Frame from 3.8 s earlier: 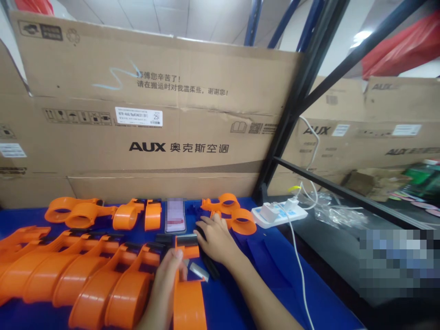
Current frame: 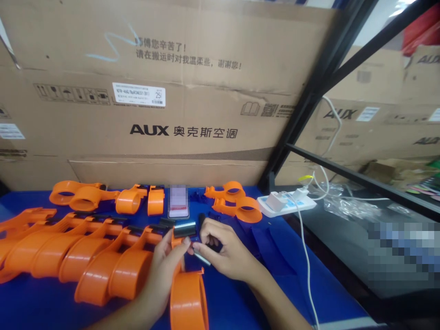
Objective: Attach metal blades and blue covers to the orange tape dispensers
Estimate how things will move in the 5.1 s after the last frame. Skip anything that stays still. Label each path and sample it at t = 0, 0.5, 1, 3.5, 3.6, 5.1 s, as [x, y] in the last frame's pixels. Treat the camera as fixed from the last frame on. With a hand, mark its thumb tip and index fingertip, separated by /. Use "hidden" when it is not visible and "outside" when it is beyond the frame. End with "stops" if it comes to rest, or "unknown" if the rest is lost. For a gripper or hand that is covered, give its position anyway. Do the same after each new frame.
orange tape dispenser: [187, 286] [199, 290] [197, 289] [208, 264] [209, 266] [181, 236]
blue plastic cover: [195, 242] [204, 241] [191, 241] [178, 231] [182, 233] [207, 240]
left hand: [189, 235]/[187, 227] [202, 243]/[190, 220] [198, 242]/[198, 229] unknown
right hand: [196, 243]/[208, 247] [207, 228]/[195, 220] [194, 241]/[202, 232] [206, 227]/[195, 212] [205, 231]/[194, 213] [200, 257]/[199, 219]

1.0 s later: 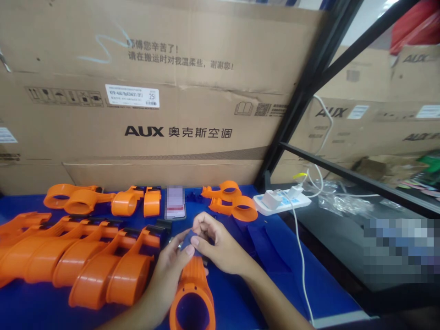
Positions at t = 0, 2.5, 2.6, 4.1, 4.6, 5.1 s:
orange tape dispenser: [192, 289] [203, 264] [205, 266] [177, 237] stops
blue plastic cover: [187, 241] [174, 232] [177, 234] [202, 240] [199, 244] [201, 239]
right hand: [189, 240]/[198, 232] [201, 226]/[190, 212] [200, 231]/[189, 213] [196, 257]/[194, 218] [193, 257]/[191, 225] [195, 255]/[196, 217]

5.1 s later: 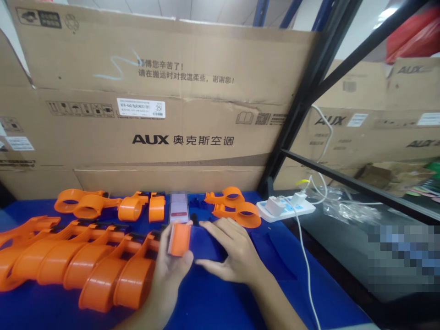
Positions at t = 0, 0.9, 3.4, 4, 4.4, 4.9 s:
orange tape dispenser: [180, 240] [201, 247] [81, 203] stops
orange tape dispenser: hidden outside hidden [2, 232] [81, 254] [144, 271]
orange tape dispenser: hidden outside hidden outside [75, 220] [121, 236]
orange tape dispenser: [135, 276] [135, 276] [133, 274] [115, 275] [85, 290] [95, 272]
black plastic clip: hidden [213, 205] [105, 212] stops
left hand: [190, 247]/[177, 222] [207, 288]/[184, 235] unknown
right hand: [199, 259]/[200, 222] [203, 229]/[210, 242] [147, 296]/[142, 251] [131, 296]/[129, 250] [105, 294]/[106, 254] [182, 240]/[172, 221]

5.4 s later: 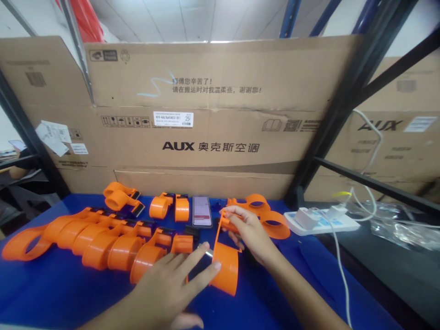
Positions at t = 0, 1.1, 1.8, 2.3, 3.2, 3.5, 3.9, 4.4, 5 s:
orange tape dispenser: [224, 259] hidden [201, 242] [197, 245] [199, 247] [202, 247] [201, 248] [204, 247] [201, 252]
silver metal blade: [208, 254] [208, 254] [210, 247] [212, 242] [226, 209] [224, 206] [225, 207] [223, 209] [226, 211]
right hand: [223, 212]/[220, 212] [215, 243]/[216, 241] [215, 250]/[211, 248] [215, 239]/[214, 245] [230, 209]/[231, 200] [231, 209]/[230, 204] [231, 208]/[230, 204] [228, 211]/[229, 213] [229, 212]/[229, 214]

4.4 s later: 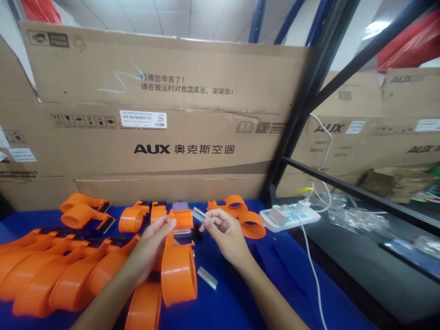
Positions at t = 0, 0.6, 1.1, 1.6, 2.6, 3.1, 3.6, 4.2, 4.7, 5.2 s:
orange tape dispenser: [179, 263] [175, 269] [181, 265] [178, 263] [169, 249] [178, 257] [191, 273] [189, 278] [184, 288] [174, 289]
silver metal blade: [200, 215] [202, 218] [195, 214] [192, 212] [169, 204] [177, 209] [186, 222] [185, 224] [183, 228] [183, 228]
black plastic clip: [197, 234] [197, 234] [197, 234] [197, 234] [197, 234] [205, 230] [192, 224] [186, 229] [184, 235] [183, 235]
left hand: [176, 219]/[181, 217] [180, 223]/[183, 222] [180, 223]/[182, 219] [178, 221]/[182, 221] [168, 212]/[173, 212] [176, 218]/[179, 216] [188, 232]/[185, 222] [189, 233]/[189, 227] [187, 229]/[188, 234] [188, 234]/[187, 233]
right hand: [204, 217]/[207, 219] [206, 219]/[206, 221] [203, 219]/[202, 213] [208, 216]/[202, 211] [197, 237]/[195, 234] [207, 231]/[202, 225] [203, 228]/[194, 220] [196, 234]/[187, 227] [211, 223]/[210, 220] [206, 236]/[204, 233]

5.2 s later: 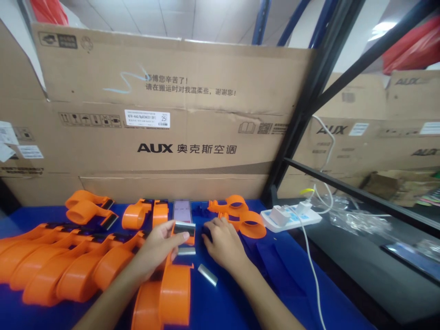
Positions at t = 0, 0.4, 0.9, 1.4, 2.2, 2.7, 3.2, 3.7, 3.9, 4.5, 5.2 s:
orange tape dispenser: [175, 282] [175, 283] [176, 276] [178, 275] [178, 272] [177, 274] [178, 279] [183, 283] [191, 285] [194, 263] [195, 273]
silver metal blade: [184, 225] [184, 226] [179, 220] [179, 221] [177, 218] [178, 219] [180, 222] [183, 225] [187, 227] hidden hidden
black plastic clip: [184, 230] [184, 230] [179, 225] [179, 225] [177, 223] [178, 223] [179, 227] [183, 230] [186, 234] [190, 222] [189, 226]
small blue plastic cover: hidden [201, 229] [202, 220] [200, 221] [192, 231] [190, 233] [189, 236] [190, 238] [192, 240] hidden hidden
left hand: [190, 230]/[188, 230] [189, 233]/[187, 232] [183, 228]/[181, 228] [182, 230]/[182, 226] [179, 228]/[180, 223] [179, 230]/[179, 227] [183, 234]/[184, 229] [186, 238]/[190, 230] [193, 240]/[195, 220] [194, 245]/[190, 213] [193, 236]/[193, 220]
right hand: [206, 234]/[205, 231] [206, 236]/[200, 228] [200, 223]/[198, 215] [200, 222]/[193, 216] [195, 233]/[196, 236] [194, 235]/[195, 237] [196, 239]/[197, 243] [202, 232]/[201, 234] [201, 225]/[196, 213] [198, 230]/[201, 212] [196, 229]/[201, 220]

